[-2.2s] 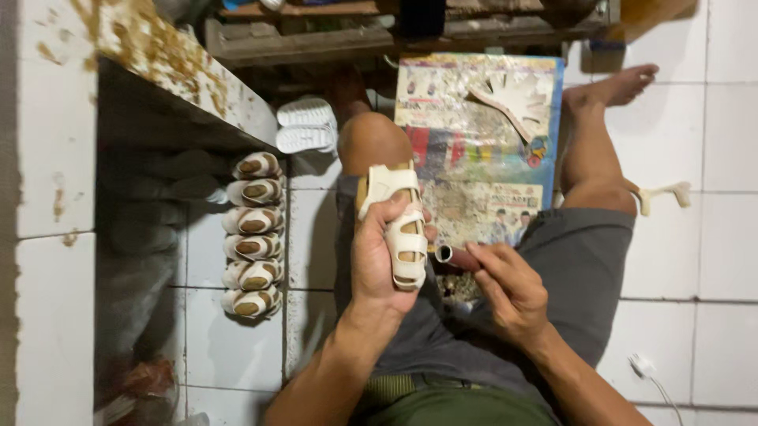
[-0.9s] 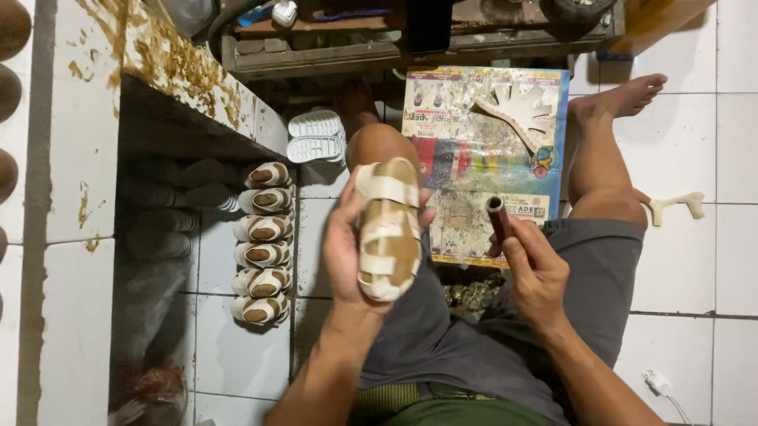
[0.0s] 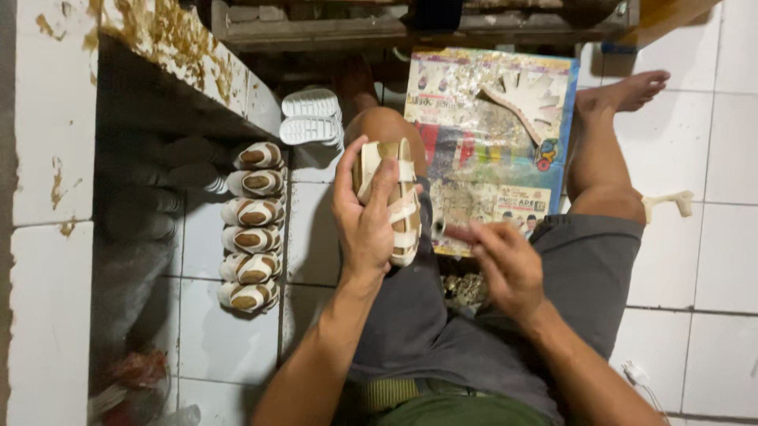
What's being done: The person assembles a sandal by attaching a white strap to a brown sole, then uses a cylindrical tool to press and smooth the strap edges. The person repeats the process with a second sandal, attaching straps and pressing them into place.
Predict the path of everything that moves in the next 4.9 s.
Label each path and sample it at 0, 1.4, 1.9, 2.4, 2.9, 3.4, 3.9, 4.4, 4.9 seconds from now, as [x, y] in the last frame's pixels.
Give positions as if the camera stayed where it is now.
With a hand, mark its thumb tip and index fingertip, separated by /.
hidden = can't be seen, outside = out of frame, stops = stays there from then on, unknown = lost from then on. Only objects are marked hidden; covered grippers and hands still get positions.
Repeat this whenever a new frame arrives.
white strapped sandal on a wooden last: [391, 201] [397, 203] [402, 202] [402, 203] [404, 206] [401, 203] [406, 205] stops
maroon and white cylindrical tool: [464, 234] [409, 247] [420, 250] [417, 249] [432, 221] [468, 214] [425, 224] [476, 198] [463, 195]
left hand: [389, 166]/[372, 140] [385, 162]/[382, 137] [396, 165]/[383, 140] [395, 167]/[383, 139] [405, 169]/[393, 141] [405, 168]/[390, 138] [406, 172]/[391, 145] stops
right hand: [469, 248]/[465, 223] [435, 252]/[431, 230] [443, 260]/[441, 235] [442, 254]/[435, 233] [452, 229]/[448, 203] [480, 227]/[478, 200] [449, 237]/[444, 206] [484, 219]/[483, 187] [467, 211]/[463, 185]

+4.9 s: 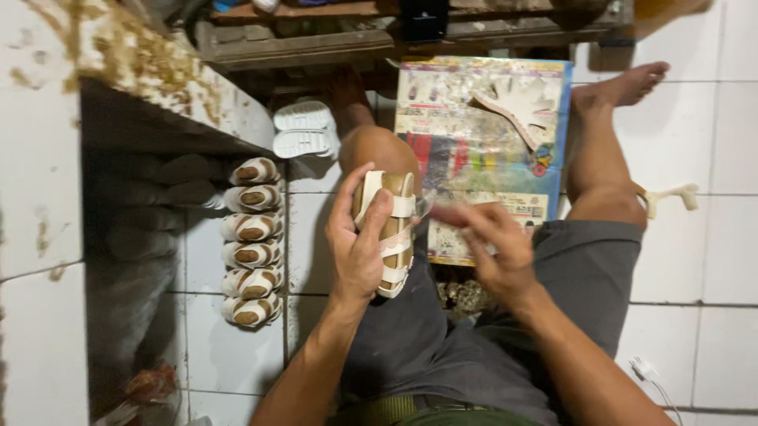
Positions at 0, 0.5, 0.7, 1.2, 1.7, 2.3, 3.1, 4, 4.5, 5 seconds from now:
white strapped sandal on a wooden last: [388, 232] [392, 237] [391, 236] [388, 238] [383, 242] [429, 269] [439, 267] [385, 220] [349, 238] [258, 246]
maroon and white cylindrical tool: [450, 214] [408, 212] [444, 209] [440, 213] [396, 215] [519, 233] [482, 361] [485, 257] [475, 183] [475, 174]
left hand: [385, 198]/[376, 169] [389, 199]/[381, 167] [386, 202]/[379, 172] [379, 198]/[375, 170] [366, 195]/[374, 169] [389, 215]/[424, 193] [372, 228]/[454, 248] [339, 269]/[313, 211] [309, 267]/[286, 219] [215, 238]/[203, 233]
right hand: [456, 229]/[450, 205] [443, 228]/[437, 201] [458, 216]/[453, 189] [449, 227]/[446, 198] [428, 232]/[425, 205] [496, 270]/[476, 253] [467, 314]/[490, 288] [447, 256]/[452, 214] [459, 196]/[464, 174] [449, 186]/[458, 167]

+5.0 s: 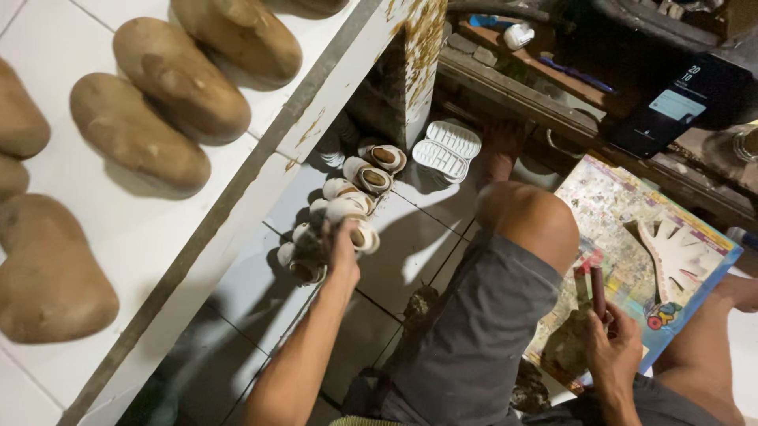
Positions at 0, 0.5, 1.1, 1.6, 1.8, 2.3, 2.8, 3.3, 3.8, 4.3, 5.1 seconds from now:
white strapped sandal on a wooden last: [352, 225] [345, 186] stops
maroon and white cylindrical tool: [598, 296] [592, 293] [587, 294] [581, 298] [595, 303] stops
brown wooden shoe last: [52, 272] [52, 272] [52, 272] [52, 272] [52, 272] [371, 405] [583, 386] [575, 331] [582, 300] [565, 292] [555, 295]
left hand: [359, 209]/[339, 193] [371, 146]/[314, 161] [373, 141]/[313, 166] [391, 211]/[402, 223] [201, 265]/[170, 270] outside [566, 352]/[539, 359] [588, 313]/[573, 327] outside outside outside
right hand: [585, 297]/[602, 286] [583, 290]/[602, 277] [580, 296]/[601, 279] [583, 303]/[611, 292] [600, 302]/[614, 290] [506, 370]/[468, 325] [612, 372]/[580, 353] [576, 335]/[582, 307] [569, 300]/[606, 274] [549, 292]/[579, 264] [625, 256]/[654, 232]

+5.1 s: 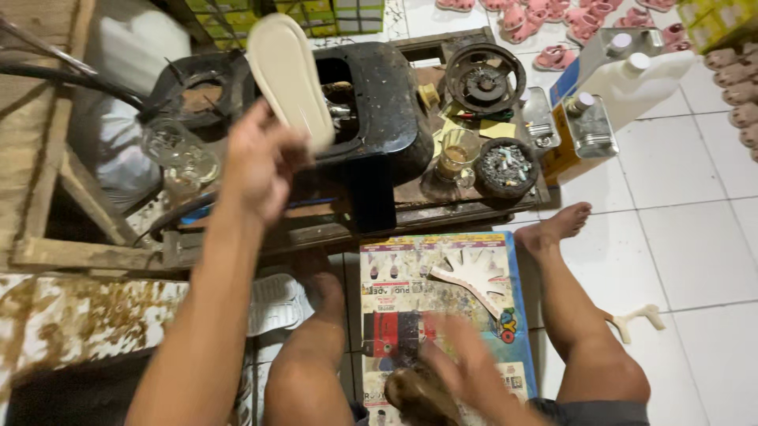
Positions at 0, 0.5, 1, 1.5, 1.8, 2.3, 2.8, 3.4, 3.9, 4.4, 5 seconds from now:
brown wooden shoe last: [420, 398] [420, 398] [420, 398] [432, 403] [455, 422] outside outside outside outside outside outside
cream insole: [290, 83] [392, 366] [306, 394] outside outside [384, 412] outside outside outside outside outside
white multi-pronged strap piece: [473, 278] [473, 278] [473, 278] [473, 278] [473, 278] [473, 278] [473, 278] [473, 278] [473, 278] [463, 274] [480, 319]
left hand: [313, 115]/[309, 75] [393, 394]/[392, 353] [293, 414]/[280, 372] outside outside [363, 389]/[374, 378] outside outside outside outside/[368, 413] outside/[339, 408]
right hand: [421, 346]/[423, 312] [413, 94]/[407, 90] [417, 281]/[419, 269] [438, 417]/outside outside outside outside outside outside [450, 320]/[462, 287] [504, 383]/[481, 360]

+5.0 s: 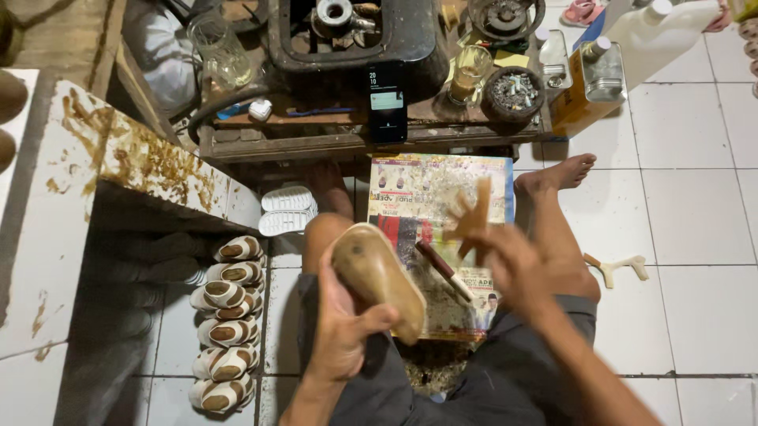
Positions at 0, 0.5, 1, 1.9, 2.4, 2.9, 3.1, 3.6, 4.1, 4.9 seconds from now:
brown wooden shoe last: [379, 282] [462, 358] [461, 361] outside outside [455, 375] [458, 373] [433, 355] [446, 414] outside
cream insole: [388, 251] [435, 275] [459, 328] outside [503, 419] [435, 304] [435, 301] [414, 282] hidden hidden
white multi-pronged strap piece: [476, 225] [507, 306] [503, 305] [424, 402] [424, 384] [511, 330] [514, 329] [482, 317] [429, 355] [444, 394]
left hand: [394, 313]/[352, 236] outside/[430, 281] [493, 423]/[430, 287] outside/[508, 369] outside/[486, 366] outside/[420, 310] outside/[431, 308] [447, 383]/[401, 284] outside/[438, 337] outside/[450, 363]
right hand: [487, 248]/[470, 225] [466, 372]/[500, 339] [472, 374]/[497, 344] outside [512, 425]/[457, 396] [460, 391]/[496, 358] [466, 393]/[501, 360] [478, 374]/[483, 341] [457, 386]/[456, 368] [462, 413]/[454, 381]

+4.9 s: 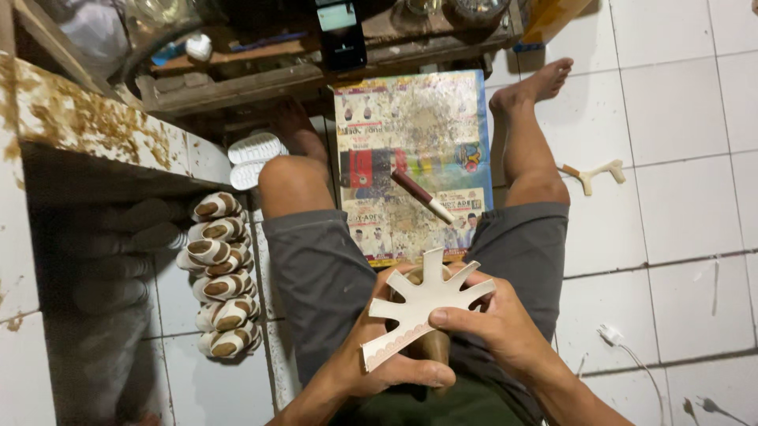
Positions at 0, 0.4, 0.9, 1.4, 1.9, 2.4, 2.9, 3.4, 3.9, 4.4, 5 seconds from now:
brown wooden shoe last: [431, 337] [430, 376] [429, 400] [425, 419] [420, 421] [419, 421] [423, 423] outside outside outside outside
cream insole: hidden hidden hidden hidden [418, 347] [415, 347] [416, 368] [418, 390] [420, 411] [419, 419] [406, 424]
white multi-pronged strap piece: [426, 303] [428, 338] [423, 366] [426, 372] [419, 372] [418, 374] [422, 376] [405, 390] [379, 392] [375, 394] [365, 419]
left hand: [445, 377]/[425, 271] [448, 419]/[433, 310] outside/[427, 336] [419, 400]/[413, 358] [414, 395]/[409, 359] [413, 396]/[409, 357] [419, 402]/[413, 358] [403, 418]/[393, 363] [373, 414]/[365, 355] [364, 418]/[357, 365] outside/[349, 384]
right hand: [440, 312]/[432, 288] [435, 348]/[427, 326] [430, 382]/[424, 356] [435, 391]/[428, 366] [433, 385]/[415, 356] [430, 394]/[412, 358] [432, 396]/[414, 359] [429, 422]/[412, 339] [426, 396]/[417, 394] [431, 388]/[419, 394] [417, 405]/[407, 407]

